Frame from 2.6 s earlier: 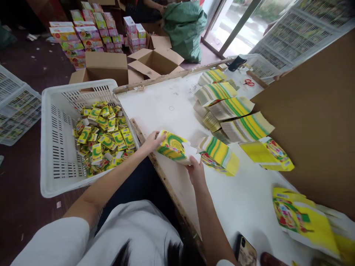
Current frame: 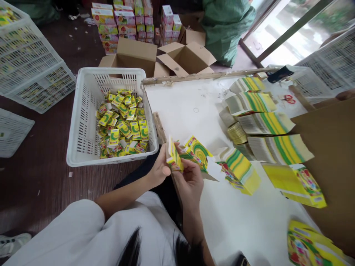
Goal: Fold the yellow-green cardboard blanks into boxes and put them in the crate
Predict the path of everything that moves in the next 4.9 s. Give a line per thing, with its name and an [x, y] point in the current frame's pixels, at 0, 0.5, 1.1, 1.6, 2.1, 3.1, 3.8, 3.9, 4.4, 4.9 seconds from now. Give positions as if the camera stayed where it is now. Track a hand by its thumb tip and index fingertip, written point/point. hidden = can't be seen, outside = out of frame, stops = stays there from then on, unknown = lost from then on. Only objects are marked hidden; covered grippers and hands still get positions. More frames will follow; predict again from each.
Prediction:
yellow-green cardboard box: [174, 156] [181, 160] [181, 169] [175, 163] [174, 159] hidden hidden hidden hidden hidden
yellow-green cardboard box: hidden hidden hidden hidden hidden [200, 151] [167, 155] [173, 158] [183, 164] [186, 179]
left hand: [169, 165]/[177, 154] [177, 189]/[179, 140] [177, 180]/[184, 160] [174, 173]/[175, 147] [170, 167]/[174, 151] [154, 145]/[151, 130] [170, 152]/[173, 152] [173, 166]/[177, 155] [184, 193]/[181, 140] [182, 185]/[194, 166]
right hand: [172, 170]/[180, 161] [187, 170]/[177, 167] [178, 169]/[176, 154] [176, 170]/[174, 157] [176, 168]/[173, 160] [202, 164]/[207, 158] [165, 179]/[175, 166] [172, 173]/[181, 165] [193, 173]/[187, 172] [185, 175]/[181, 155]

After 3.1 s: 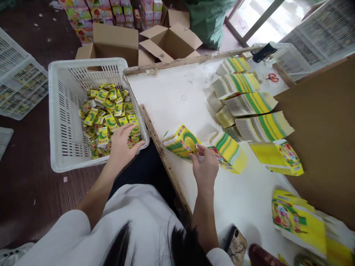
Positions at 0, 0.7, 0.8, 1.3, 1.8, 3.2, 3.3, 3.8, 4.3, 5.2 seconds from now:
yellow-green cardboard box: [189, 140] [153, 149] [160, 151] [170, 156] [175, 170] [168, 163] [167, 164] [168, 158] [167, 154] hidden
left hand: [141, 140]/[136, 126] [153, 146]/[159, 145] [157, 160]/[163, 147] [170, 185]/[164, 132] [173, 176]/[182, 156] [169, 171]/[173, 157] [168, 171]/[173, 158] [164, 164]/[168, 149] [167, 164]/[167, 147] [161, 152]/[172, 143]
right hand: [191, 153]/[196, 146] [154, 173]/[163, 159] [161, 166]/[169, 157] [182, 163]/[175, 163] [173, 167]/[169, 147] [176, 157]/[176, 143] [170, 163]/[174, 144] [174, 163]/[181, 146] [167, 162]/[166, 151] [164, 165]/[171, 166]

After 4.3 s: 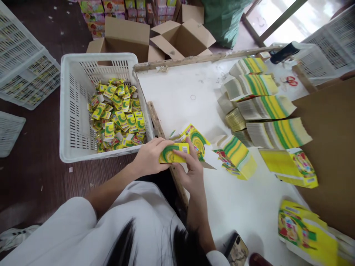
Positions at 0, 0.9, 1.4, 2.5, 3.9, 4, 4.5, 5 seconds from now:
yellow-green cardboard box: hidden [165, 150] [171, 154] [184, 162] [180, 161] [180, 159] [180, 163] hidden
left hand: [173, 163]/[175, 146] [170, 150]/[180, 142] [173, 175]/[182, 151] [180, 176]/[183, 152] [175, 169]/[179, 150] [175, 168]/[179, 149] [177, 173]/[180, 153] [146, 140]/[133, 111]
right hand: [174, 161]/[174, 150] [170, 163]/[177, 165] [169, 170]/[181, 164] [196, 167]/[210, 147] [183, 170]/[184, 153] [184, 166]/[187, 150] [180, 170]/[188, 152] [200, 153]/[209, 145]

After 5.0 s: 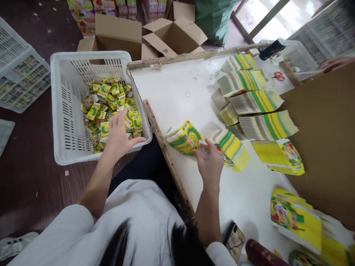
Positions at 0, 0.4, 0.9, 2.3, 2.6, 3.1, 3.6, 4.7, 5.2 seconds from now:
yellow-green cardboard box: [194, 137] [201, 141] [158, 148] [182, 168] [181, 165] [177, 154] [176, 152] hidden hidden
yellow-green cardboard box: hidden hidden hidden hidden hidden hidden hidden [159, 145] [178, 150]
left hand: [143, 138]/[129, 109] [175, 160]/[173, 137] [166, 150]/[172, 140] [179, 174]/[188, 154] [178, 173]/[184, 157] [174, 164]/[173, 147] [173, 162]/[172, 144] [163, 143]/[181, 142] [173, 148]/[174, 146]
right hand: [197, 148]/[205, 140] [190, 153]/[206, 150] [161, 171]/[170, 157] [182, 163]/[178, 145] [184, 164]/[183, 141] [181, 163]/[185, 147] [177, 162]/[185, 144] [163, 170]/[169, 159] [183, 161]/[184, 159]

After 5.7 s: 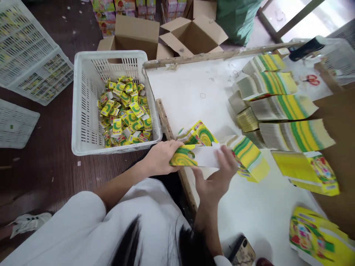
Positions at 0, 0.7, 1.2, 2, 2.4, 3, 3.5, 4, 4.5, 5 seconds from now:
yellow-green cardboard box: [190, 156] [192, 169] [187, 164] [187, 156] [150, 115] hidden hidden hidden hidden hidden
yellow-green cardboard box: hidden hidden hidden hidden [205, 138] [195, 146] [171, 145] [196, 150] [193, 159] [194, 166]
left hand: [184, 168]/[186, 147] [187, 174]/[199, 155] [186, 174]/[193, 153] [184, 164]/[184, 147] [158, 137]/[150, 114] [188, 170]/[190, 147] [178, 146]/[183, 141] [185, 152]/[187, 140] [189, 170]/[191, 151] [191, 170]/[202, 157]
right hand: [193, 162]/[214, 151] [193, 161]/[190, 144] [183, 168]/[193, 146] [188, 165]/[188, 152] [207, 153]/[230, 142] [194, 160]/[213, 152] [171, 169]/[188, 149] [204, 162]/[206, 157] [202, 164]/[231, 147] [204, 160]/[197, 141]

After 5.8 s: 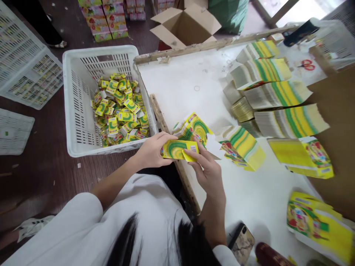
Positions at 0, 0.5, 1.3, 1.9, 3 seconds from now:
yellow-green cardboard box: [180, 150] [147, 115] hidden hidden hidden
yellow-green cardboard box: hidden [200, 129] [205, 131] [167, 137] [188, 161]
left hand: [175, 158]/[178, 141] [152, 133]/[145, 112] [179, 157]/[178, 141] [174, 146]/[179, 134] [182, 166]/[190, 147]
right hand: [188, 159]/[184, 148] [201, 147]/[214, 134] [199, 146]/[214, 139] [170, 156]/[177, 146] unknown

